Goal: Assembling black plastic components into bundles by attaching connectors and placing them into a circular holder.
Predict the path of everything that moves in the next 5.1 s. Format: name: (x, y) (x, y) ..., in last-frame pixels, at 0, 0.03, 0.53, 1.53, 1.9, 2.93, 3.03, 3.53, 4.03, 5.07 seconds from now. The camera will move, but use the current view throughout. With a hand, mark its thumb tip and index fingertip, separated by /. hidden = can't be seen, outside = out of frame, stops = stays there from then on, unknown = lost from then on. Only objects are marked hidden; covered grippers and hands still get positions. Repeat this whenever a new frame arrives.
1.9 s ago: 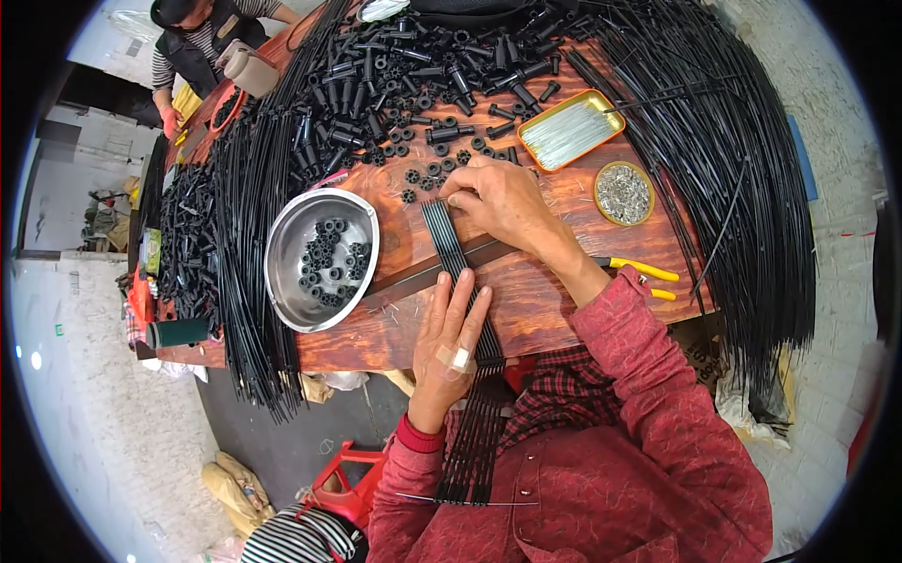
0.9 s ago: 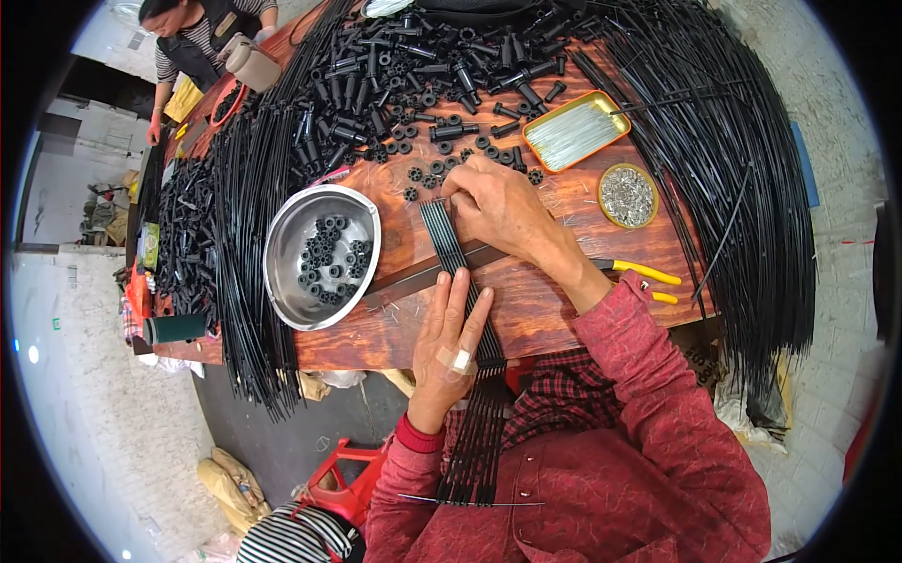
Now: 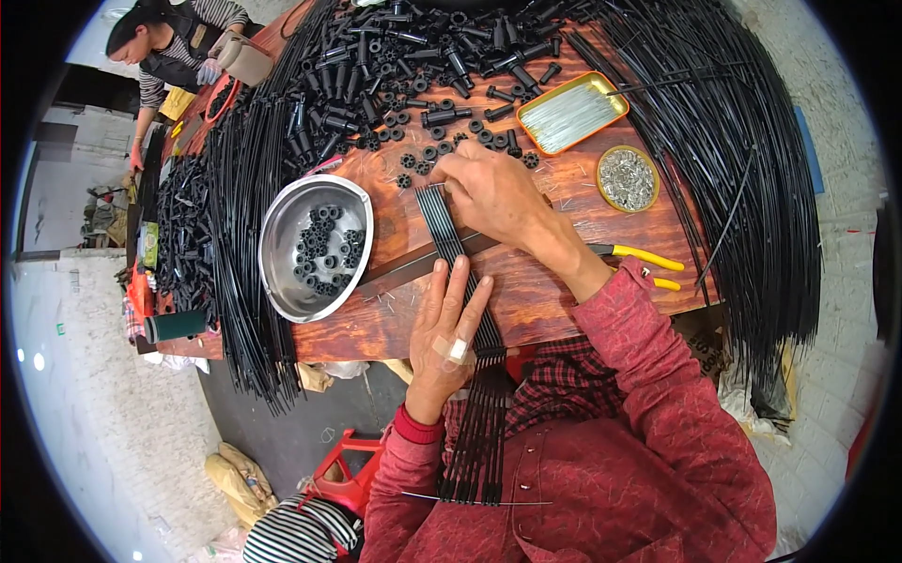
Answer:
bundle of black umbrella ribs: (488, 352) (488, 352) (489, 352) (490, 353) (490, 353) (510, 378) (513, 378) stops
left hand: (461, 327)/(490, 278) (462, 327)/(489, 278) (474, 324)/(491, 278) (510, 344)/(493, 282) (486, 334)/(496, 282) (532, 370)/(512, 319) stops
right hand: (454, 180)/(448, 176) (453, 179)/(447, 176) (450, 177)/(442, 175) (446, 180)/(434, 179) (450, 184)/(427, 176) (479, 190)/(462, 188) (478, 197)/(464, 194) (443, 198)/(441, 195) (440, 196)/(432, 194) (448, 185)/(445, 184)

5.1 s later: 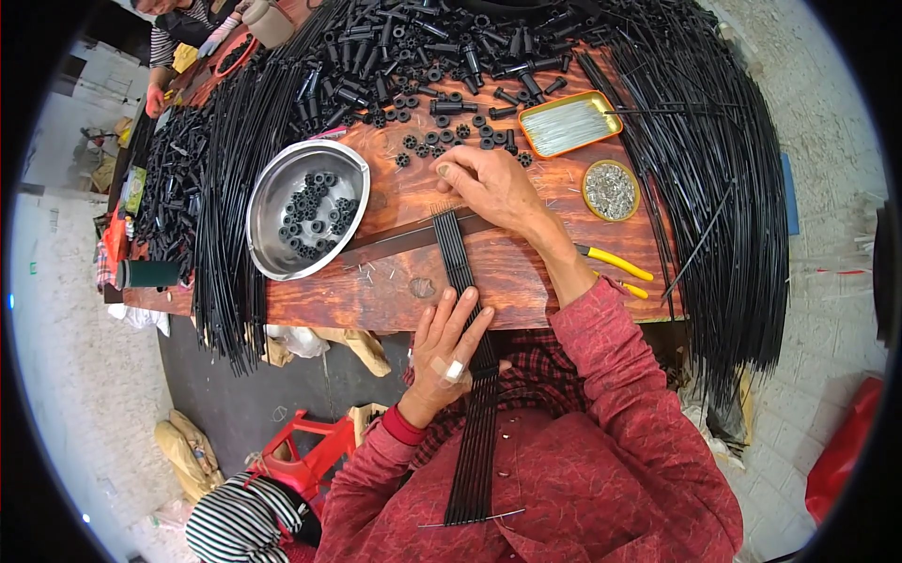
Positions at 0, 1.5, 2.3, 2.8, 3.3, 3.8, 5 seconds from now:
thin metal wire: hidden hidden hidden (454, 212) (441, 213) (438, 216) (444, 228)
right hand: (443, 172)/(439, 171) (522, 99)/(526, 97) (465, 184)/(464, 180) (466, 197)/(465, 194) (461, 195)/(461, 193) (458, 198)/(459, 193) (458, 207)/(448, 198)

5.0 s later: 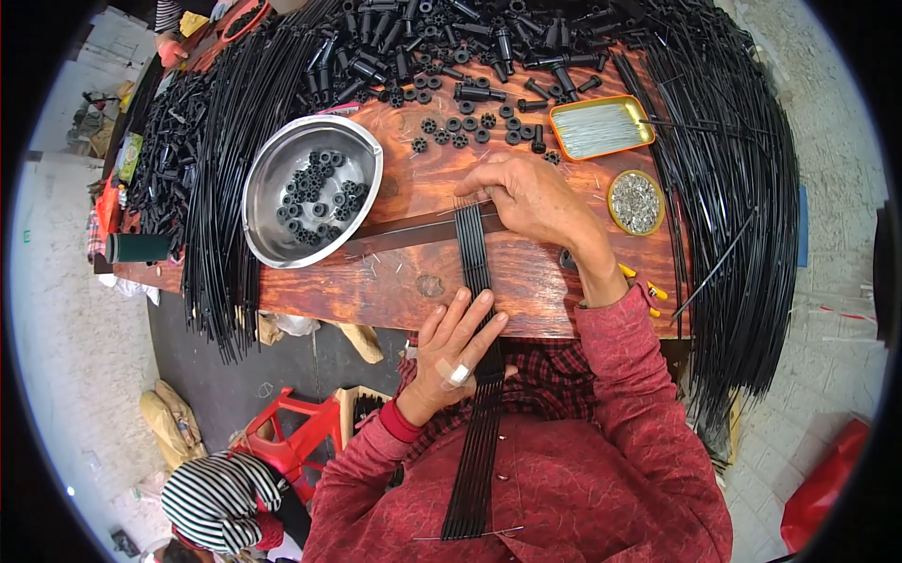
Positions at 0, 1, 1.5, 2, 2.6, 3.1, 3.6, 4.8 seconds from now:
bundle of black umbrella ribs: (489, 376) (491, 370) (489, 363) (484, 347) (501, 318) (497, 334) (541, 319) (542, 355)
left hand: (511, 367)/(503, 314) (510, 357)/(501, 305) (504, 349)/(502, 301) (494, 351)/(508, 310) (486, 321)/(500, 290) (461, 266)/(508, 234) (464, 223)/(495, 207) (512, 457)/(514, 434)
right hand: (477, 201)/(467, 190) (489, 159)/(472, 148) (519, 399)/(488, 400) (486, 399)/(471, 392) (485, 386)/(483, 373) (485, 399)/(481, 383) (530, 451)/(515, 429) (540, 390)/(522, 367)

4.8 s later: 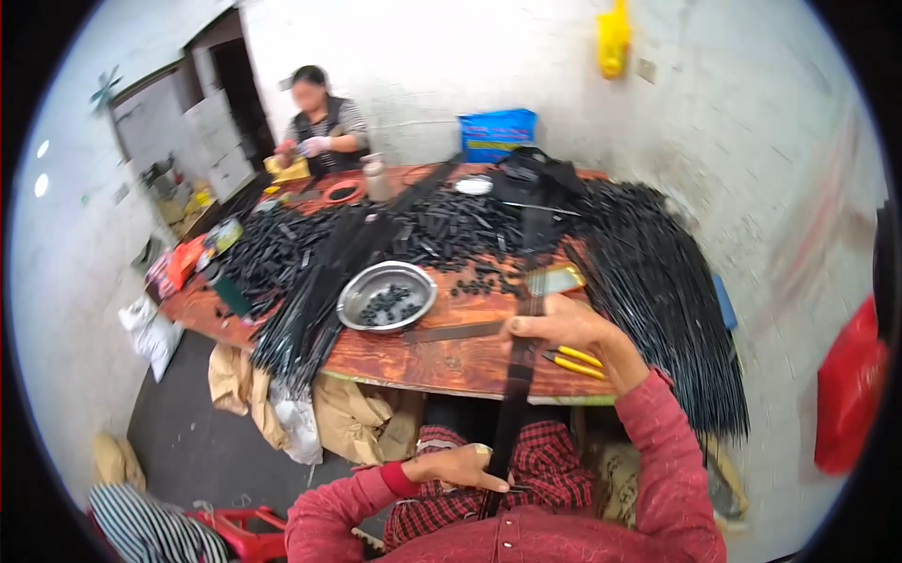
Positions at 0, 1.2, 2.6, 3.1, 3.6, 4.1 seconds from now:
bundle of black umbrella ribs: (521, 359) (544, 383) (516, 457) (467, 389) (424, 310) (473, 394)
thin metal wire: hidden hidden (459, 456) (457, 430) (455, 400) (454, 366)
left hand: (507, 490)/(508, 482) (467, 490)/(470, 476) (427, 497)/(439, 499) (441, 396)/(442, 378) (409, 283)/(427, 263) (475, 377)/(484, 376)
right hand: (515, 326)/(509, 338) (501, 449)/(495, 431) (496, 460)/(512, 472) (452, 391)/(461, 408) (423, 333)/(415, 336) (468, 404)/(461, 403)

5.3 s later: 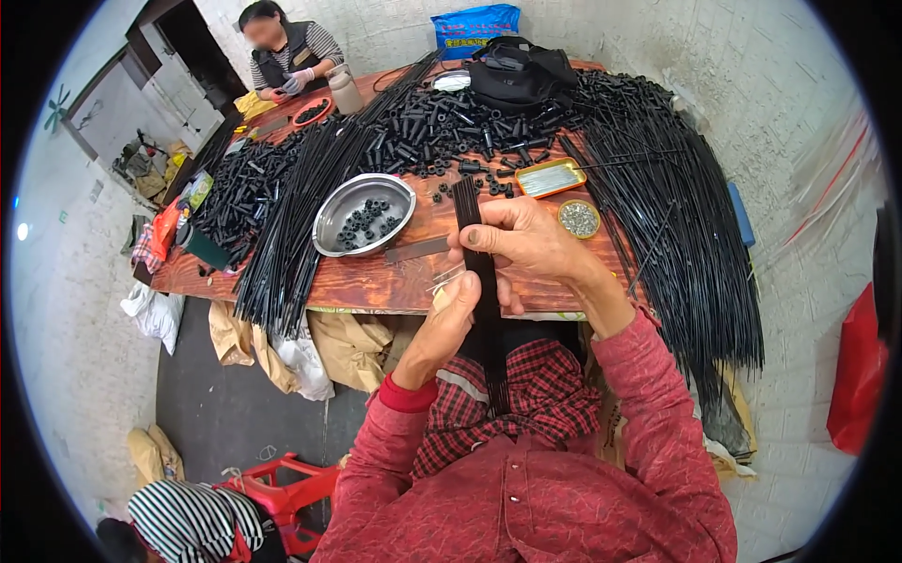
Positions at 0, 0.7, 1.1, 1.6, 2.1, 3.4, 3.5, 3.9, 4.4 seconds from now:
bundle of black umbrella ribs: (483, 289) (524, 443) (527, 450) (524, 446) (527, 445) (529, 446) (529, 446) (529, 445) (519, 438)
thin metal wire: (454, 276) (487, 315) (519, 318) (515, 307) (518, 302) (511, 304) (515, 301) (507, 297) (506, 299)
left hand: (464, 269)/(505, 275) (508, 326)/(524, 325) (493, 327)/(507, 303) (467, 301)/(500, 293) (480, 317)/(485, 300) (476, 314)/(482, 299) (478, 314)/(483, 299) (470, 311)/(473, 301) (472, 315)/(476, 307)
right hand: (466, 233)/(458, 247) (614, 417)/(580, 403) (505, 368)/(497, 378) (487, 371)/(479, 379) (494, 353)/(481, 361) (495, 337)/(487, 333) (494, 336)/(488, 332) (485, 338)/(483, 336) (485, 337)/(480, 339)

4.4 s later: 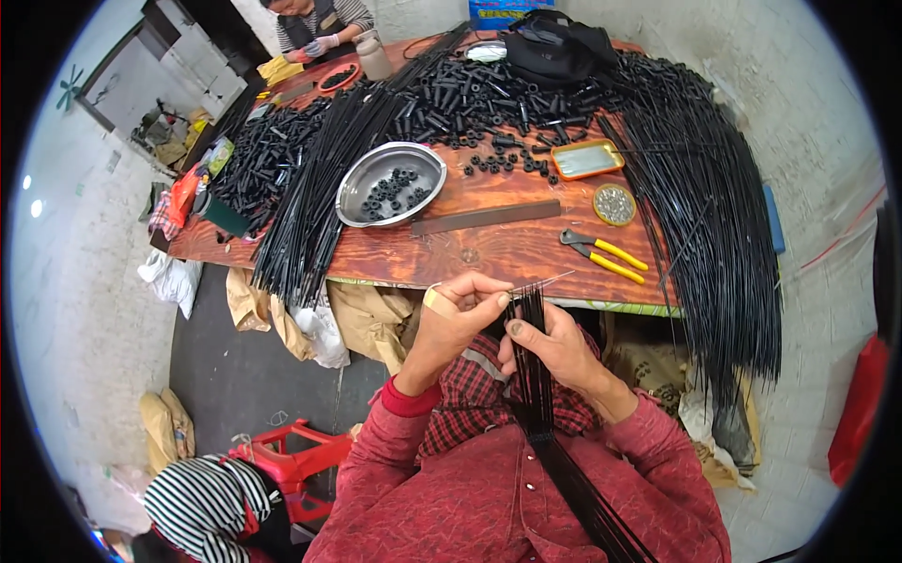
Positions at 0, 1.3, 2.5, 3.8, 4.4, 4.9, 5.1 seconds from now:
bundle of black umbrella ribs: (538, 429) (541, 374) (558, 377) stops
thin metal wire: (538, 283) (539, 279) (551, 265) stops
left hand: (501, 297)/(506, 289) (526, 389)/(651, 448) (474, 138)/(469, 128) (490, 143)/(488, 135) (509, 158)/(504, 149) (521, 142)/(517, 138) (541, 150)/(538, 144)
right hand: (514, 321)/(508, 322) (527, 304)/(525, 316) (541, 287)/(537, 301) (539, 287)/(533, 300) unknown

